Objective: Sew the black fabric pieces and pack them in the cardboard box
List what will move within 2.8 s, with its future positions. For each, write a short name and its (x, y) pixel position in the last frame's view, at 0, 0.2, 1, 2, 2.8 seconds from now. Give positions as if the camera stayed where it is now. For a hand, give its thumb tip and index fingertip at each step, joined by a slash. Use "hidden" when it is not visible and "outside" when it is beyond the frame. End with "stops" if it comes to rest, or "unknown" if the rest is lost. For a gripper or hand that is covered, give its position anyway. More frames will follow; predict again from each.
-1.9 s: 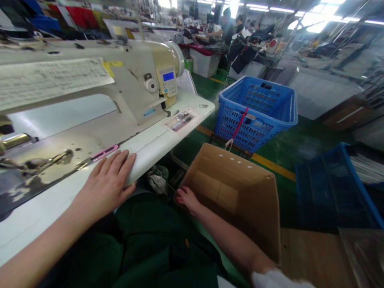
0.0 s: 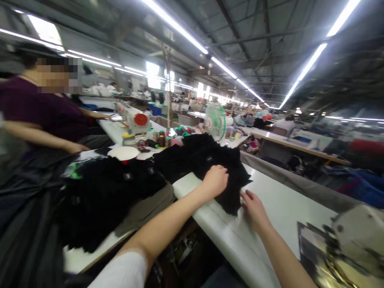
stack of black fabric pieces: (144, 176) (144, 176) (144, 176) (153, 161) (166, 165)
left hand: (226, 174)/(226, 172) (209, 191)/(210, 181) (123, 198)/(123, 188) (124, 198)/(124, 188) (134, 165)/(166, 173)

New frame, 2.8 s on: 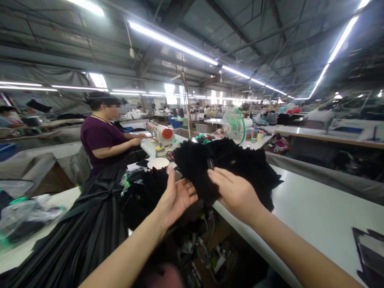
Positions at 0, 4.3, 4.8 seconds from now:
stack of black fabric pieces: (198, 166) outside outside
right hand: (217, 188)/(208, 180) outside outside

